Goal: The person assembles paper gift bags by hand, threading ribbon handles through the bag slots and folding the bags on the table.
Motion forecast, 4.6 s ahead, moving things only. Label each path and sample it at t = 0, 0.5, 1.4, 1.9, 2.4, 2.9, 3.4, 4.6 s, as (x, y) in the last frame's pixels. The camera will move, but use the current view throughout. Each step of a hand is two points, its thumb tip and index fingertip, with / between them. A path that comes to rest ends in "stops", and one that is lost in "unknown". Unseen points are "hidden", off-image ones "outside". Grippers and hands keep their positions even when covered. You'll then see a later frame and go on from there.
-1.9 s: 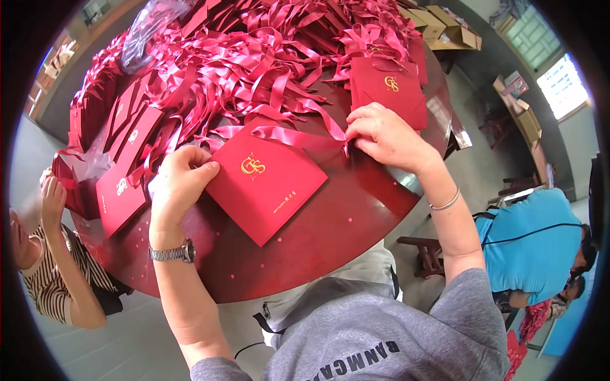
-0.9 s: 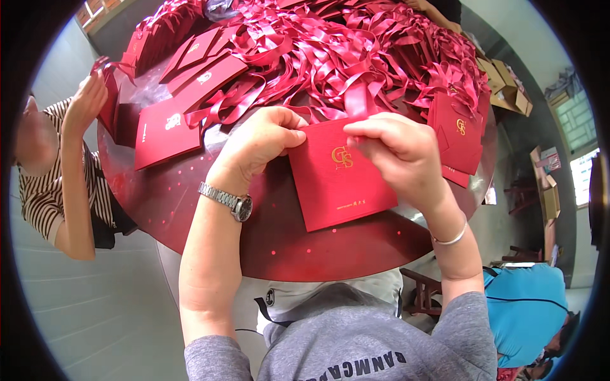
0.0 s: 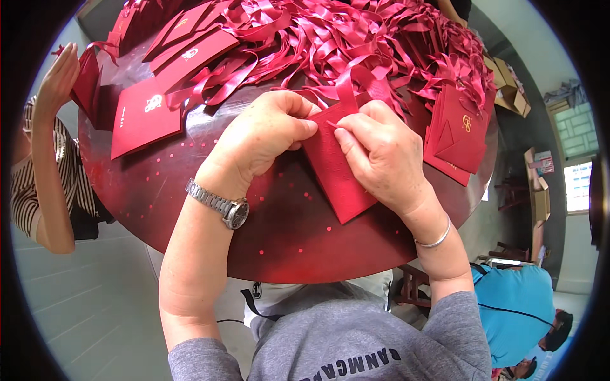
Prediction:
red paper gift bag with gold logo: (345, 167) (347, 173) (348, 148) (361, 174) (364, 186) (351, 170) stops
pink satin ribbon: (347, 93) (348, 97) (354, 78) (362, 149) (360, 156) (344, 125) (341, 124) (337, 135)
left hand: (316, 127)/(320, 120) (321, 133)/(322, 126) (309, 114)/(308, 107) (321, 126)/(323, 123) (333, 147)/(338, 134) (325, 128)/(327, 120) (324, 130)/(324, 120) (316, 132)/(319, 130)
right hand: (345, 131)/(345, 125) (346, 134)/(350, 135) (366, 108)/(365, 98) (353, 98)/(353, 94) (345, 108)/(343, 101) (356, 128)/(355, 123) (351, 131)/(351, 128) (342, 148)/(335, 122)

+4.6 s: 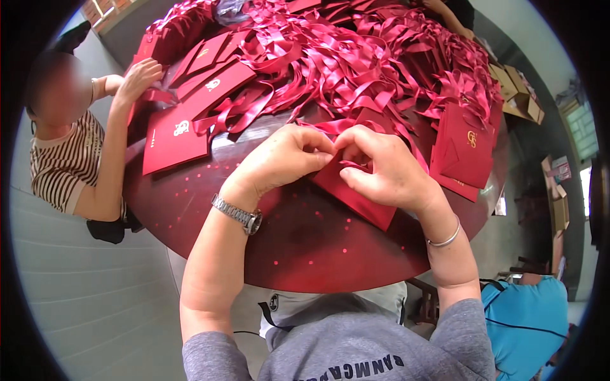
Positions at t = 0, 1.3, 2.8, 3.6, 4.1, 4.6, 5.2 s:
red paper gift bag with gold logo: (360, 189) (360, 192) (376, 219) (382, 228) (380, 245) (376, 217) (342, 169)
pink satin ribbon: (345, 160) (338, 148) (363, 174) (379, 207) (361, 172) (368, 165) (328, 134)
left hand: (326, 158)/(330, 155) (310, 145)/(320, 134) (356, 169)/(361, 164) (367, 192)/(373, 187) (370, 194)/(387, 181) (346, 159)/(356, 142) (254, 87)/(261, 78)
right hand: (349, 171)/(342, 148) (353, 149)/(349, 141) (376, 158)/(373, 162) (385, 184)/(367, 172) (376, 223)/(364, 214) (381, 157)/(375, 146) (373, 126)/(373, 127)

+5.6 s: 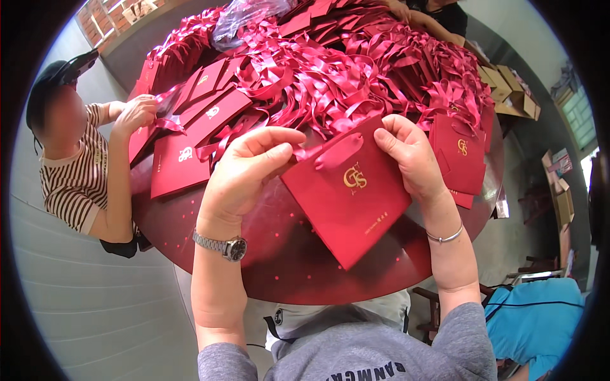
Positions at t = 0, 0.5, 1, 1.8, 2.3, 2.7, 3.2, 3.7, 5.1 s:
red paper gift bag with gold logo: (351, 192) (355, 186) (447, 169) (452, 142) (454, 159) stops
pink satin ribbon: (337, 152) (337, 146) (445, 140) (465, 118) hidden hidden hidden hidden hidden
red paper gift bag with gold logo: (180, 164) (180, 164) (180, 164) (180, 164) (180, 164) (180, 164) (170, 178) (274, 167) (332, 182)
left hand: (286, 144)/(300, 131) (274, 137)/(275, 125) (283, 143)/(277, 122) (310, 158)/(311, 139) (294, 148)/(290, 136) (212, 123)/(217, 109) (313, 178)/(316, 164) (347, 210)/(352, 180) (311, 162)/(310, 148)
right hand: (376, 131)/(372, 130) (376, 130)/(375, 129) (474, 136)/(481, 132) (438, 160)/(447, 139) (397, 153)/(395, 130) (254, 152)/(241, 146) (218, 137)/(212, 137) (360, 156)/(352, 148) (345, 171)/(348, 129)

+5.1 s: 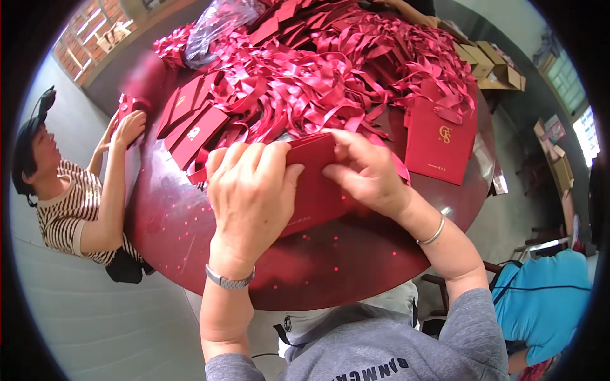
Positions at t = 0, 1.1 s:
red paper gift bag with gold logo: (313, 186) (313, 222)
left hand: (289, 169)/(285, 156) (301, 184)/(304, 175)
right hand: (327, 172)/(324, 130) (325, 182)/(323, 176)

